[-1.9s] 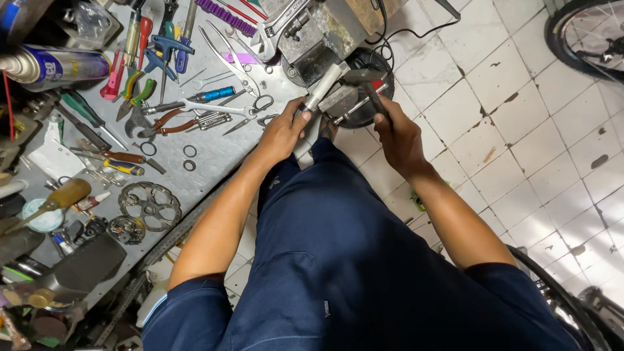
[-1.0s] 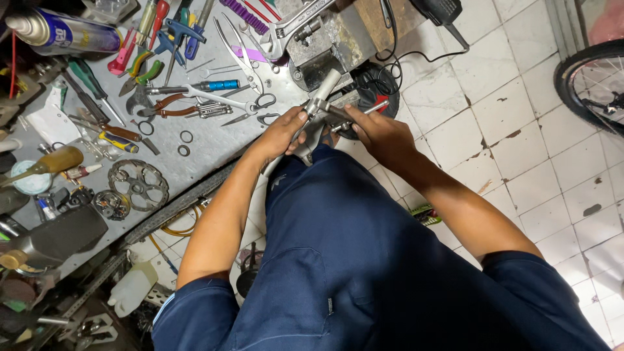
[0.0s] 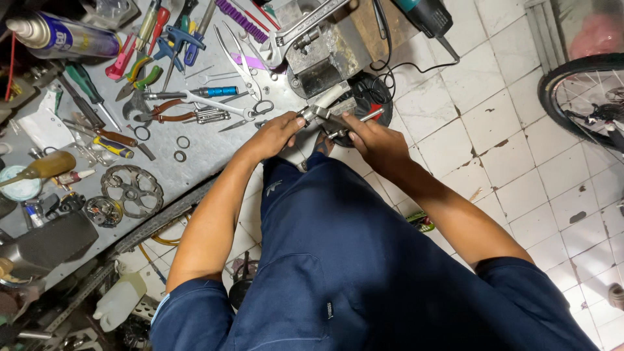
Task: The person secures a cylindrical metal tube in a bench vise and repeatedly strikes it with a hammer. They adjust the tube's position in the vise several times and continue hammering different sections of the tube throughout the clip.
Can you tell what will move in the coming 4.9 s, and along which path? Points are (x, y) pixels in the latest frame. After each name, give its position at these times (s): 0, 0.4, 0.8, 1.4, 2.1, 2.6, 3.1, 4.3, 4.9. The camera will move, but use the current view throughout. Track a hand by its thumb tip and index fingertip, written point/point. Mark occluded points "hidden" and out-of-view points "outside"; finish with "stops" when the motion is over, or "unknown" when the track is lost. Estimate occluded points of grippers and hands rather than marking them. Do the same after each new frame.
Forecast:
cylindrical metal tube: (318, 105) (318, 100) (335, 120) (338, 123) (329, 133) (326, 106) (321, 100) (336, 122) (336, 110)
hammer with dark handle: (335, 120) (346, 109) (392, 73) (386, 79) (378, 114) (368, 77) (354, 110) (384, 91) (387, 76)
left hand: (301, 117)/(301, 125) (302, 114)/(302, 121) (322, 138)/(316, 126) (336, 139)/(328, 119) (324, 135)/(322, 119) (317, 124)/(313, 112) (311, 110)/(307, 109) (325, 136)/(319, 129) (319, 130)/(312, 113)
right hand: (353, 130)/(346, 112) (354, 124)/(352, 110) (373, 93)/(365, 80) (364, 106)/(358, 93) (356, 143)/(348, 123) (359, 99)/(357, 81) (360, 126)/(358, 111) (371, 108)/(368, 93) (369, 99)/(365, 81)

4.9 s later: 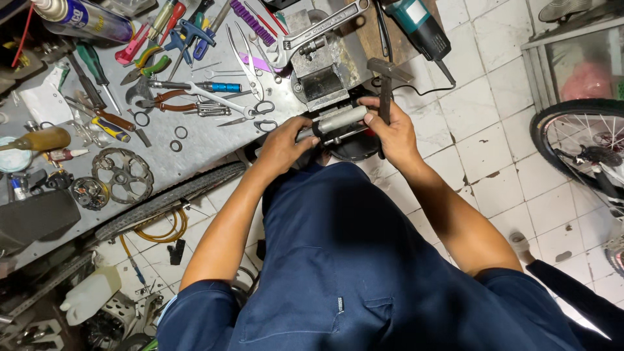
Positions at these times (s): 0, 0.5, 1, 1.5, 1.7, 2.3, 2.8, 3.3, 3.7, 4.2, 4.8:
cylindrical metal tube: (334, 122) (319, 145) (318, 121) (318, 112) (318, 113) (314, 132) (277, 153) (297, 148) (321, 146) (330, 137) (333, 140)
hammer with dark handle: (385, 95) (365, 133) (382, 110) (385, 124) (385, 127) (378, 137) (315, 164) (381, 162) (397, 147) (380, 132) (373, 134)
left hand: (316, 140)/(311, 123) (311, 140)/(311, 126) (307, 140)/(301, 122) (299, 135)/(294, 119) (301, 134)/(295, 117) (299, 147)/(298, 123) (270, 153)/(274, 133) (300, 152)/(301, 130) (321, 153)/(321, 133) (325, 142)/(332, 126) (330, 145)/(337, 131)
right hand: (367, 114)/(364, 98) (343, 153)/(338, 134) (373, 127)/(371, 119) (373, 137)/(377, 140) (370, 136)/(373, 140) (361, 139)/(360, 141) (289, 172)/(289, 159) (357, 170)/(356, 155) (387, 163)/(382, 146) (381, 154)/(379, 130) (381, 153)/(378, 128)

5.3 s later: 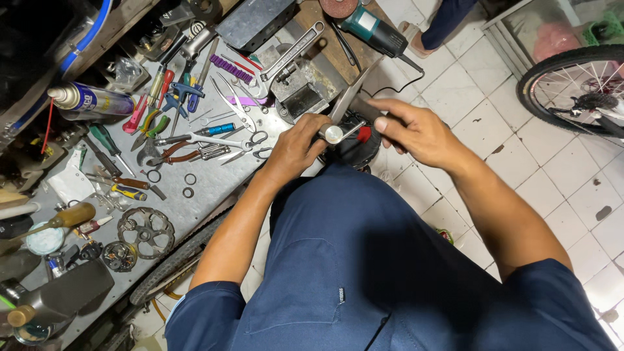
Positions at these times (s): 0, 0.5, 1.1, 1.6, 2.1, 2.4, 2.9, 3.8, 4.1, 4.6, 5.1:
cylindrical metal tube: (331, 134) (329, 142) (332, 156) (334, 157) (343, 145) (343, 144) (342, 140) (333, 133) (324, 139) (323, 120) (319, 122)
hammer with dark handle: (363, 107) (377, 101) (365, 145) (358, 150) (372, 139) (372, 138) (375, 129) (385, 113) (351, 140) (333, 104) (372, 112)
left hand: (330, 137)/(332, 121) (328, 144)/(329, 120) (329, 152)/(330, 132) (335, 152)/(330, 132) (342, 149)/(336, 127) (341, 146)/(338, 125) (331, 141)/(332, 129) (318, 139)/(314, 127) (322, 139)/(324, 125) (325, 135)/(320, 111) (314, 131)/(321, 112)
right hand: (380, 118)/(367, 98) (380, 122)/(374, 101) (355, 166)/(359, 156) (347, 176)/(353, 158) (358, 164)/(366, 147) (361, 161)/(368, 147) (361, 152)/(367, 139) (370, 136)/(373, 121) (343, 157)/(350, 142) (327, 126)/(334, 109) (361, 124)/(368, 109)

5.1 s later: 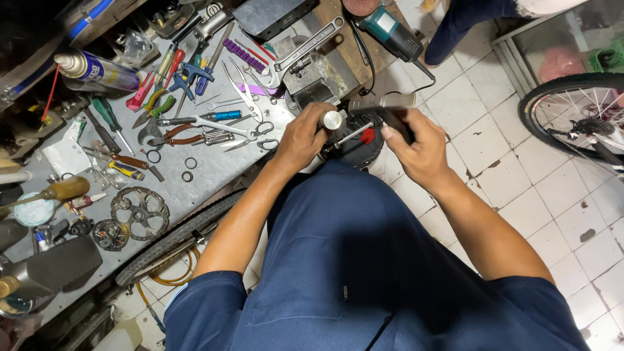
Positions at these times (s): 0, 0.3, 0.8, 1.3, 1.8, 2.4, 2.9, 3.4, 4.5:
cylindrical metal tube: (331, 120) (342, 125) (331, 152) (325, 149) (341, 124) (319, 115) (316, 119) stops
hammer with dark handle: (388, 115) (364, 110) (395, 137) (396, 121) (408, 122) (382, 126) (385, 125) (380, 127) (389, 136)
left hand: (325, 128)/(334, 110) (336, 133)/(338, 109) (337, 132)/(344, 124) (338, 138)/(336, 127) (324, 139)/(318, 128) (307, 132)/(302, 120) (299, 136)/(296, 124) stops
right hand: (376, 127)/(384, 112) (347, 136)/(356, 118) (380, 163)/(386, 141) (386, 140)/(385, 123) (389, 124)/(394, 133) (370, 121)/(372, 119) (372, 119)/(374, 119) (368, 122)/(371, 121) (377, 130)/(374, 133)

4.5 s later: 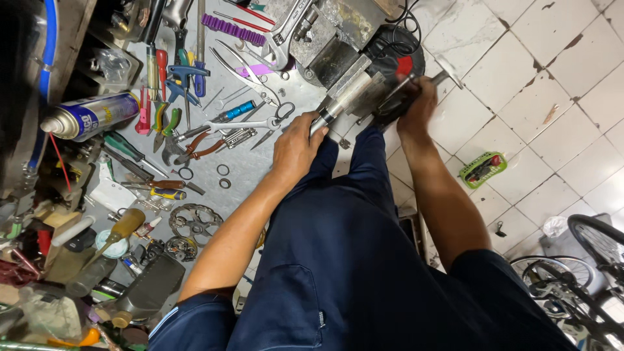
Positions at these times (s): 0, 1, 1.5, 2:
hammer with dark handle: (436, 81) (396, 131) (383, 141) (400, 93)
vise handle, steel rod: (393, 94) (382, 117) (378, 118) (386, 112)
right hand: (418, 78)/(413, 81) (377, 121)/(378, 115) (369, 131)/(367, 128) (398, 90)/(401, 92)

